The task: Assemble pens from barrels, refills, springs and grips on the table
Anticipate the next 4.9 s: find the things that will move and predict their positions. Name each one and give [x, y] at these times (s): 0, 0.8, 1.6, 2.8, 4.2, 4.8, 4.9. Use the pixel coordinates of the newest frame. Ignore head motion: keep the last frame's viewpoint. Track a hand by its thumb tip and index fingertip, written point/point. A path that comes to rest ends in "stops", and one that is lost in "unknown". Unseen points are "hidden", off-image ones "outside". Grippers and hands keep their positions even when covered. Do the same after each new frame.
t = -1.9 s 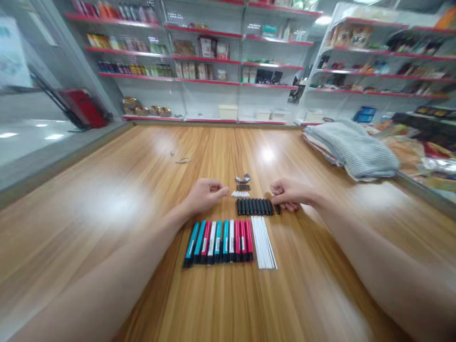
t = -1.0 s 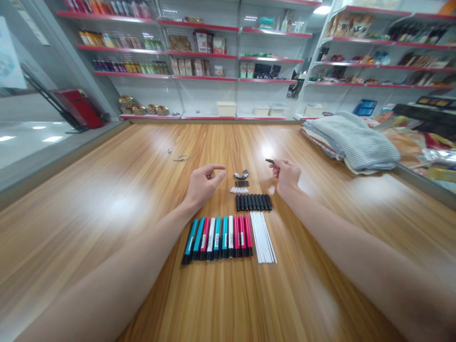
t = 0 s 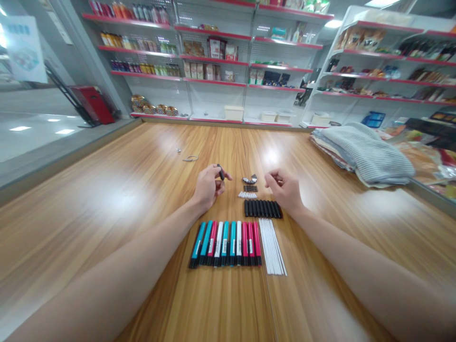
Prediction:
black pen grip: [221, 173] [230, 175] [245, 188] [260, 183] [254, 183] stops
teal pen barrel: [197, 244] [197, 244] [197, 244] [192, 240] [222, 179] [216, 178] [214, 176]
left hand: [222, 169]/[223, 175] [232, 173]/[231, 176] [243, 192]/[247, 187] [205, 222]/[191, 224] [229, 179]/[231, 180] [214, 177]/[216, 187] [212, 173]/[213, 182]
right hand: [267, 176]/[266, 180] [267, 177]/[267, 183] [253, 195]/[245, 186] [265, 186]/[259, 182] [261, 187]/[255, 182] stops

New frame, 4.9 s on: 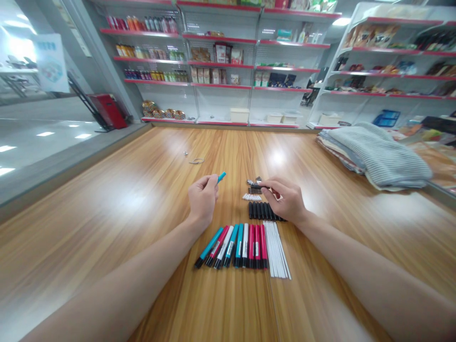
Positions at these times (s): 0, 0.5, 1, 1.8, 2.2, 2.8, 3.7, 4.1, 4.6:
black pen grip: [258, 186] [259, 186] [259, 184] [261, 182] [263, 177] [285, 175] hidden hidden hidden
teal pen barrel: [219, 179] [200, 223] [214, 195] [215, 173] [216, 169] [229, 182] [238, 192] [237, 191] [235, 187]
left hand: [218, 175]/[219, 184] [203, 214]/[197, 226] [212, 192]/[215, 199] [216, 174]/[221, 172] [219, 173]/[220, 171] [235, 186]/[235, 187] [242, 195]/[243, 195] [243, 195]/[238, 198] [241, 190]/[239, 192]
right hand: [265, 191]/[259, 186] [266, 191]/[261, 187] [266, 189]/[261, 185] [267, 185]/[265, 183] [266, 181]/[263, 178] [284, 175]/[279, 172] [276, 181]/[267, 181] [274, 182]/[265, 183] [260, 192]/[257, 189]

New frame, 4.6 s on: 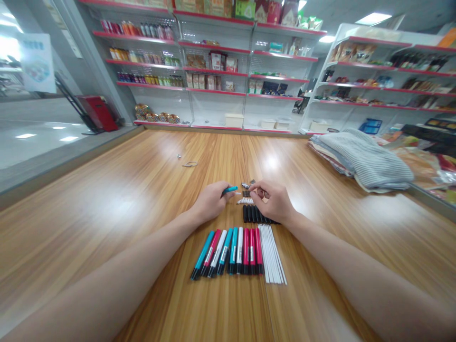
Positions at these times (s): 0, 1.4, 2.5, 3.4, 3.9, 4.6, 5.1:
left hand: [235, 193]/[233, 195] [244, 200]/[238, 202] [245, 203]/[237, 206] [244, 200]/[236, 205] [242, 197]/[231, 204] stops
right hand: [254, 195]/[251, 192] [248, 200]/[244, 197] [249, 201]/[245, 197] [252, 201]/[257, 201] [262, 236]/[268, 231] [253, 220]/[261, 220] [283, 202]/[285, 206]

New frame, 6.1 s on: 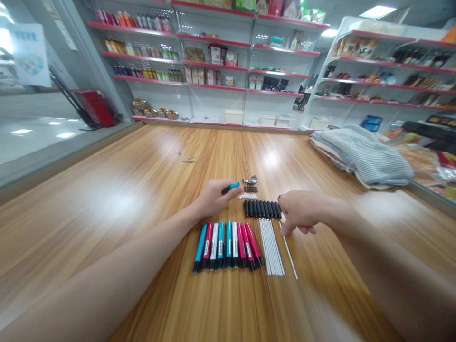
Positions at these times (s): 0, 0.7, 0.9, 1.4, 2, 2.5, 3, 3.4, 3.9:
teal pen barrel: [232, 187] [232, 186] [232, 187] [233, 177] [234, 179] [233, 180] [231, 186] [228, 184] [225, 182]
white pen refill: [289, 250] [306, 244] [307, 246] [310, 239] [308, 231] [279, 164] [253, 187] [250, 184] [249, 181]
left hand: [241, 190]/[234, 199] [239, 187]/[237, 195] [240, 188]/[238, 195] [234, 181]/[237, 177] [234, 183]/[236, 182] [233, 183]/[239, 181] [240, 188]/[243, 188] [237, 185]/[239, 187] [236, 183]/[237, 184]
right hand: [284, 237]/[299, 231] [299, 241]/[301, 236] [296, 240]/[296, 228] [296, 236]/[299, 232] [301, 224]/[305, 223] [277, 166]/[279, 164] [266, 192]/[265, 190] [269, 187]/[267, 186] [268, 185]/[264, 185]

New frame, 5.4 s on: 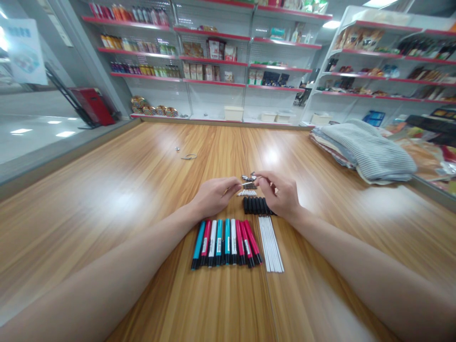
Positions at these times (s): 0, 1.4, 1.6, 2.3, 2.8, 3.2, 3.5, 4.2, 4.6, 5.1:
small metal spring: hidden hidden hidden hidden hidden hidden hidden hidden [263, 185] [258, 174]
right hand: [262, 182]/[255, 177] [263, 184]/[252, 178] [264, 184]/[254, 178] [267, 187]/[253, 178] [267, 187]/[256, 179] [267, 187]/[257, 180] [268, 185]/[258, 182] [269, 186]/[259, 188] [265, 184]/[263, 185] [266, 177]/[260, 176]

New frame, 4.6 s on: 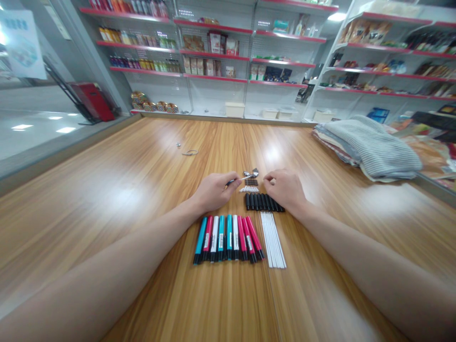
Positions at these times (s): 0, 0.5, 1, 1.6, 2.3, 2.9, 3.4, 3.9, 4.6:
small metal spring: [265, 181] [260, 170] [254, 177] [251, 180] hidden hidden hidden hidden hidden
left hand: [240, 182]/[237, 188] [241, 183]/[237, 188] [241, 185]/[238, 188] [242, 186]/[239, 189] [243, 188]/[243, 187] [243, 192]/[244, 187] [244, 189]/[243, 190] stops
right hand: [268, 181]/[265, 182] [268, 173]/[262, 172] [263, 180]/[254, 179] [261, 181]/[253, 180] [258, 186]/[248, 182] [255, 189]/[245, 186] [281, 166]/[278, 161] [270, 173]/[267, 169] [293, 177]/[285, 180]

